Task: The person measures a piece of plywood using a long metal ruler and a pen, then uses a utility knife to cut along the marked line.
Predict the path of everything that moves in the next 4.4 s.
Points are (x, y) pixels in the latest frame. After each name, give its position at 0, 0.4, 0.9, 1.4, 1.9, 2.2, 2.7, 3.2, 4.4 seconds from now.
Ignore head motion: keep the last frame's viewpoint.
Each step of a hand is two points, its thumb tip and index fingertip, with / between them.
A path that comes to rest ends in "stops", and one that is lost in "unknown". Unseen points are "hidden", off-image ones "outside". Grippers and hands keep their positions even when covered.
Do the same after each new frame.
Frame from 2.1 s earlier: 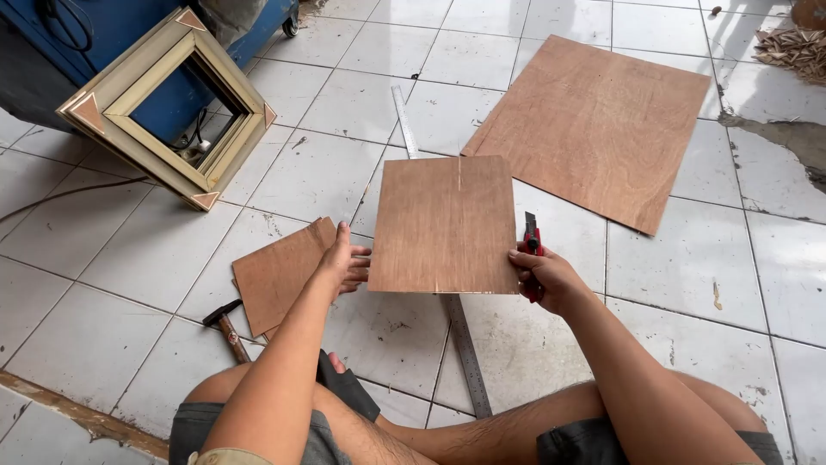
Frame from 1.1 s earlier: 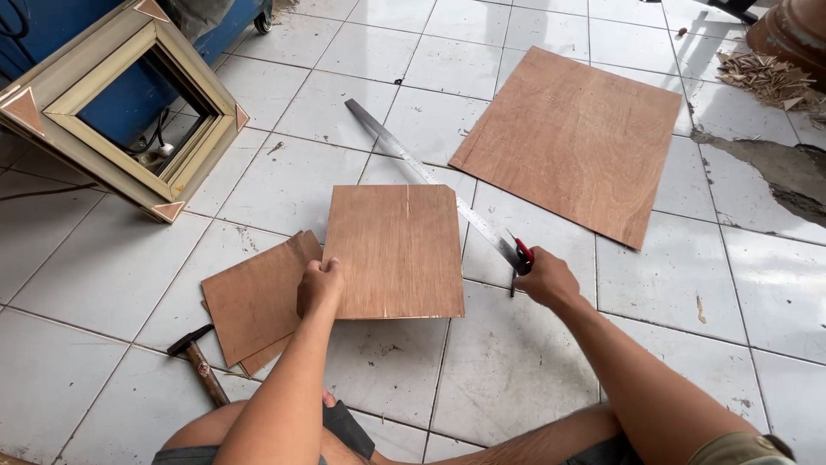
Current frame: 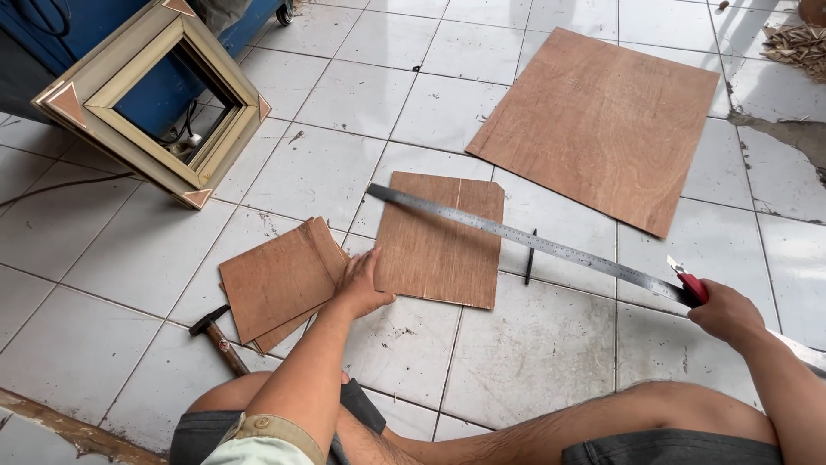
plywood piece with clipped corner: (440, 239) (439, 229) (416, 218) (413, 217) (416, 218) (413, 216) (435, 220) (432, 219) (428, 218)
long metal ruler: (617, 270) (601, 291) (608, 304) (605, 314) (605, 310) (594, 306) (613, 282) (601, 304) (604, 299)
red utility knife: (693, 287) (683, 296) (694, 315) (687, 325) (689, 323) (683, 321) (691, 302) (706, 314) (572, 325)
left hand: (389, 300)/(377, 249) (357, 270)/(356, 252) (444, 305)/(439, 268) (448, 308)/(428, 266) (450, 306)/(429, 266) (462, 316)/(459, 278) (403, 279)/(383, 259) (378, 265)/(359, 251) (385, 273)/(368, 252)
right hand: (699, 317)/(692, 296) (699, 320)/(687, 312) (715, 341)/(700, 330) (708, 357)/(686, 338) (697, 359)/(688, 331) (699, 350)/(685, 336) (703, 332)/(694, 307) (726, 336)/(713, 326) (586, 348)/(575, 324)

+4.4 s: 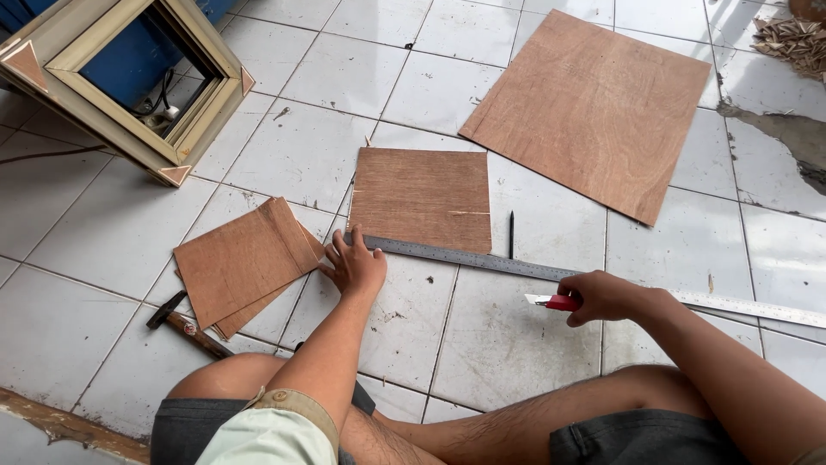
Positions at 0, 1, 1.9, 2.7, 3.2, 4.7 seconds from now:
red utility knife: (560, 302) (538, 325) stops
black pen: (511, 236) (511, 236) (532, 252) (510, 248) (570, 249) (513, 251)
left hand: (376, 251)/(359, 230) (412, 276)/(404, 241) (428, 283)/(420, 243) (426, 274)/(411, 239) (435, 283)/(424, 242) (418, 261)/(407, 226)
right hand: (574, 324)/(563, 302) (512, 248)/(523, 236) (553, 256)/(557, 249) (499, 239)/(492, 232) (545, 245)/(532, 241) (513, 270)/(500, 241)

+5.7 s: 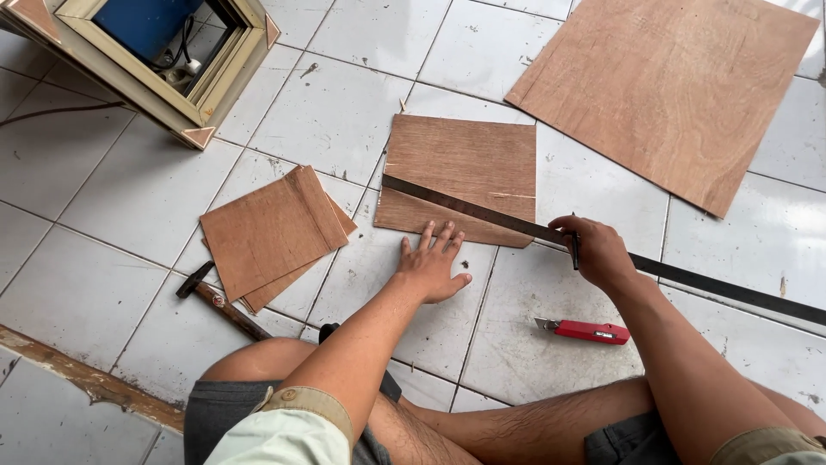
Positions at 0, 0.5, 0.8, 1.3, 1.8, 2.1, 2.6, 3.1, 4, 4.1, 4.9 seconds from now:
plywood piece with clipped corner: (460, 177) (456, 196) (460, 190) (462, 194) (473, 189) stops
long metal ruler: (639, 264) (639, 274) (650, 282) (662, 281) (656, 283) (663, 284) (653, 277) (657, 281) (660, 281) (658, 280) (638, 263)
black pen: (574, 244) (572, 248) (562, 256) (560, 265) (557, 269) (564, 265) (557, 250) (562, 260) (545, 252) stops
left hand: (468, 274)/(459, 237) (428, 246)/(412, 234) (405, 236)/(366, 221) (400, 230)/(367, 216) (414, 217)/(377, 212) (414, 217)/(377, 214) (411, 221)/(380, 215) (411, 222)/(380, 212) (422, 218)/(385, 213) (424, 215)/(386, 215) (427, 222)/(385, 218)
right hand: (566, 243)/(553, 226) (554, 257)/(551, 237) (552, 266)/(540, 252) (556, 267)/(552, 246) (564, 278)/(558, 255) (572, 277)/(565, 255) (572, 261)/(554, 236) (569, 269)/(559, 246) (553, 258)/(550, 239) (549, 257)/(547, 239) (555, 262)/(549, 246)

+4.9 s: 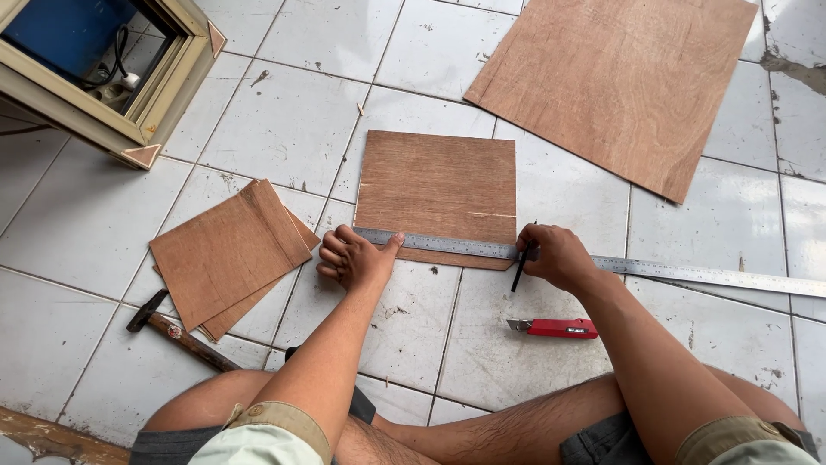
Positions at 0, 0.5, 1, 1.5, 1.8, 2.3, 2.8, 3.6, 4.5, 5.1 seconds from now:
long metal ruler: (609, 265) (609, 268) (612, 277) (622, 279) (619, 278) (590, 269) stops
black pen: (523, 261) (524, 264) (523, 270) (524, 269) (524, 269) (497, 199) (492, 225) (489, 229) (491, 228) (562, 211)
right hand: (529, 269)/(522, 253) (530, 269)/(522, 255) (528, 272)/(520, 259) (530, 272)/(521, 259) (528, 271)/(521, 258) (484, 200)/(469, 217) (476, 220)/(463, 222) (467, 238)/(464, 233) (469, 236)/(464, 232) (545, 216)/(538, 211)

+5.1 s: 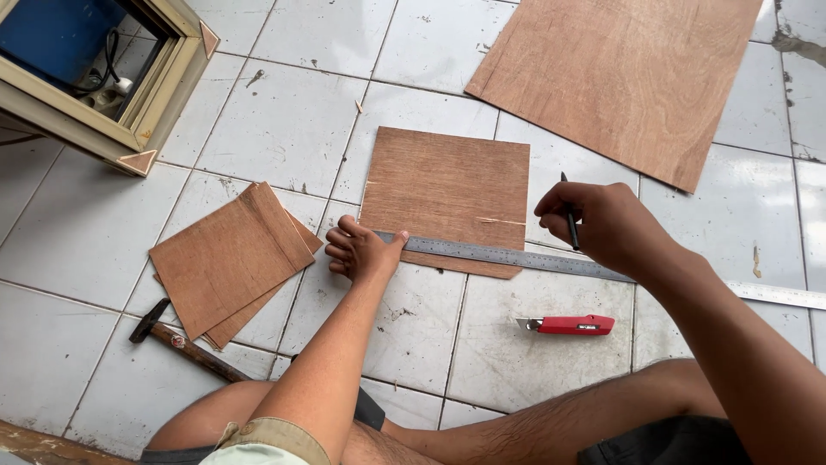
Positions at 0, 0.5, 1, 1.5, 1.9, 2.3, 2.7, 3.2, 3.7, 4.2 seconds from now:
plywood piece with clipped corner: (445, 200) (445, 200) (439, 207) (420, 261) (427, 294) stops
long metal ruler: (600, 270) (651, 289) (659, 272) (629, 250) (627, 258) (622, 261) (613, 259) (619, 265) (659, 272) (586, 261)
black pen: (569, 213) (549, 248) (555, 241) (554, 225) (550, 233) (547, 243) (546, 241) (546, 246) (544, 234) (494, 219)
left hand: (402, 233)/(358, 222) (452, 253)/(447, 248) (471, 252)/(451, 268) (455, 252)/(435, 223) (459, 314)/(440, 255) (374, 232)/(349, 230) (383, 233)/(339, 237) (380, 237)/(343, 242) stops
right hand: (552, 218)/(544, 214) (554, 278)/(538, 255) (538, 256)/(541, 253) (540, 244)/(536, 217) (532, 249)/(531, 226) (530, 263)/(527, 242) (529, 266)/(523, 241) (528, 272)/(527, 252) (526, 247)/(529, 237) (475, 217)/(462, 221)

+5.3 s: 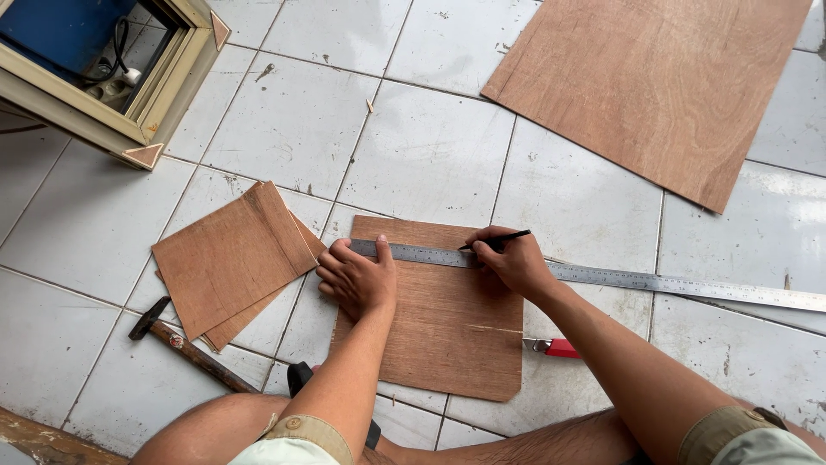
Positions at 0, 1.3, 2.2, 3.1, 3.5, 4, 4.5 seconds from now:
plywood piece with clipped corner: (430, 306) (430, 306) (413, 264) stops
long metal ruler: (600, 276) (624, 292) (581, 259) (393, 208) (407, 212) (414, 191) (408, 196)
black pen: (497, 239) (652, 273) (601, 259) (500, 279) (426, 234) (431, 230) (480, 252)
left hand: (381, 242)/(348, 244) (516, 283)/(512, 246) (446, 312)/(434, 275) (352, 168)/(381, 175) (392, 223)/(391, 222) (387, 215)/(381, 212) (402, 231)/(393, 224)
right hand: (476, 245)/(469, 241) (635, 287)/(634, 269) (579, 263)/(578, 258) (458, 287)/(470, 279) (412, 245)/(416, 227) (416, 239)/(428, 216) (464, 262)/(479, 245)

